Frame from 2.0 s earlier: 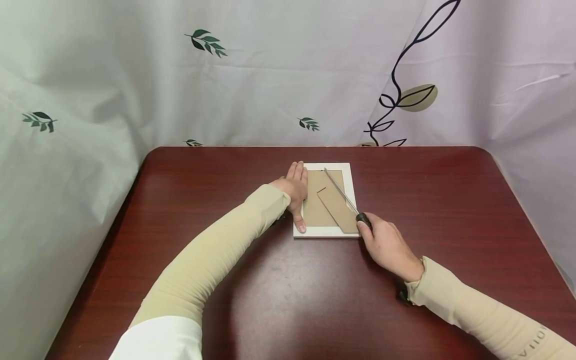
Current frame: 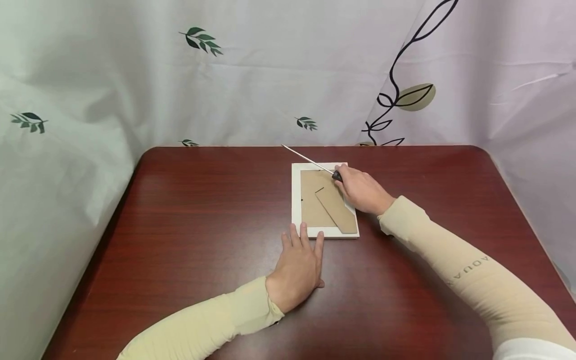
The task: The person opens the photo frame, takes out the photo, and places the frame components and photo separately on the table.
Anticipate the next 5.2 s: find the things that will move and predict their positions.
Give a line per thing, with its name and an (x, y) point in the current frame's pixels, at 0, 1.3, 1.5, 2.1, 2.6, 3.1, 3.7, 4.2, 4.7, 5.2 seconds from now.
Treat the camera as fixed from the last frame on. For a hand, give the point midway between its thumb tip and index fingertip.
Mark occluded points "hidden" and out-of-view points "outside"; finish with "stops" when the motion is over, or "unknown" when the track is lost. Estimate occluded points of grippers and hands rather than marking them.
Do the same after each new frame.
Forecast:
screwdriver with black and yellow handle: (330, 173) (338, 172) (342, 174) (349, 180) (352, 186) (355, 191) (358, 199) (359, 205) (359, 210) (360, 212)
left hand: (320, 262) (313, 256) (312, 253) (308, 240) (304, 233) (301, 228) (298, 214) (296, 209) (298, 203) (298, 201)
right hand: (335, 176) (343, 177) (346, 178) (355, 184) (359, 195) (361, 199) (364, 209) (365, 215) (366, 222) (366, 222)

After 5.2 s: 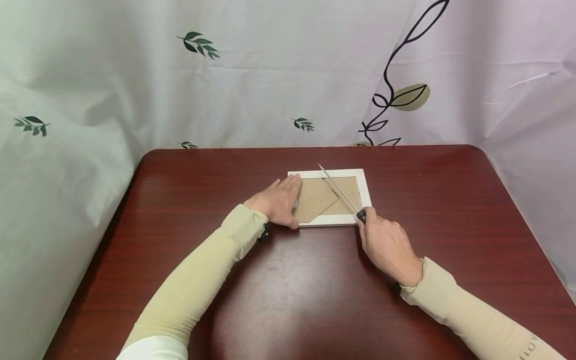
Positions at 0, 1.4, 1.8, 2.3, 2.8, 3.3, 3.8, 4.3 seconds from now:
screwdriver with black and yellow handle: (356, 211) (355, 222) (354, 226) stops
left hand: (295, 201) (311, 195) unknown
right hand: (362, 221) (357, 235) (355, 242) (354, 240) stops

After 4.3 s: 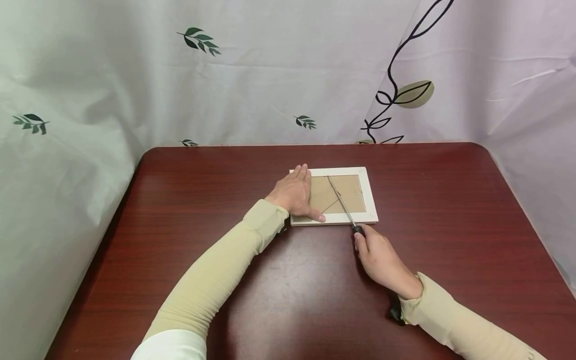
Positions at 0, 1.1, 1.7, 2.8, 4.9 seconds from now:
screwdriver with black and yellow handle: (354, 225) (353, 225) (353, 225) (386, 213) (447, 213)
right hand: (353, 239) (352, 240) (352, 239) (390, 219) (452, 222)

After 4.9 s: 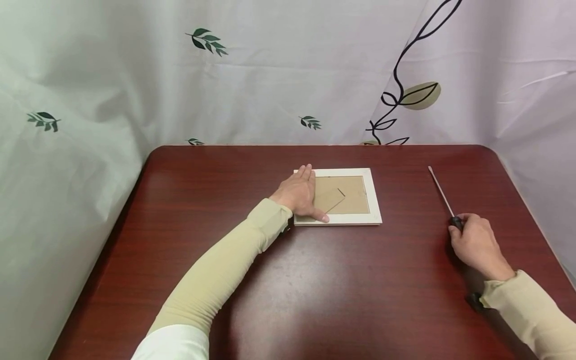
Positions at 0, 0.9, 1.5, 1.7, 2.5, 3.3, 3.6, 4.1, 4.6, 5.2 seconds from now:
right hand: (457, 225) (382, 225) (359, 231) (360, 232) (362, 226) (364, 219) (364, 218) (364, 219) (366, 219) (368, 207)

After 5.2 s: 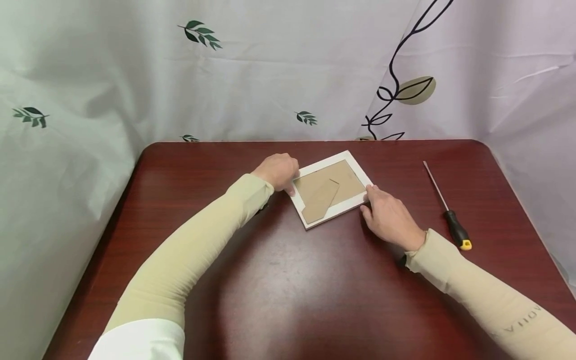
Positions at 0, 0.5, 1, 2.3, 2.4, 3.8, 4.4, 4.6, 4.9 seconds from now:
left hand: (287, 190) (287, 193) (289, 199) (304, 219) (305, 220) (298, 223) (299, 217) stops
right hand: (364, 203) (364, 194) (363, 184) (342, 166) (340, 166) (333, 148) stops

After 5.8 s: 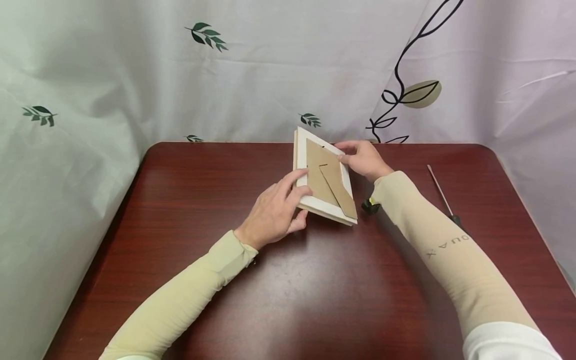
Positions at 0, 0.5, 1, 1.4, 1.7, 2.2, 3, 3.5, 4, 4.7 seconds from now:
white wooden photo frame: (324, 176) (322, 166) (320, 163) (320, 163) (317, 163) (320, 161) (328, 166) (332, 174) (332, 182) (332, 186)
left hand: (303, 200) (303, 178) (314, 196) (317, 191) (320, 197) (317, 197) (307, 194) (303, 195) (300, 196) (302, 202)
right hand: (334, 150) (333, 147) (329, 147) (332, 146) (332, 146) (331, 147) (338, 135) (352, 128) (348, 137) (344, 161)

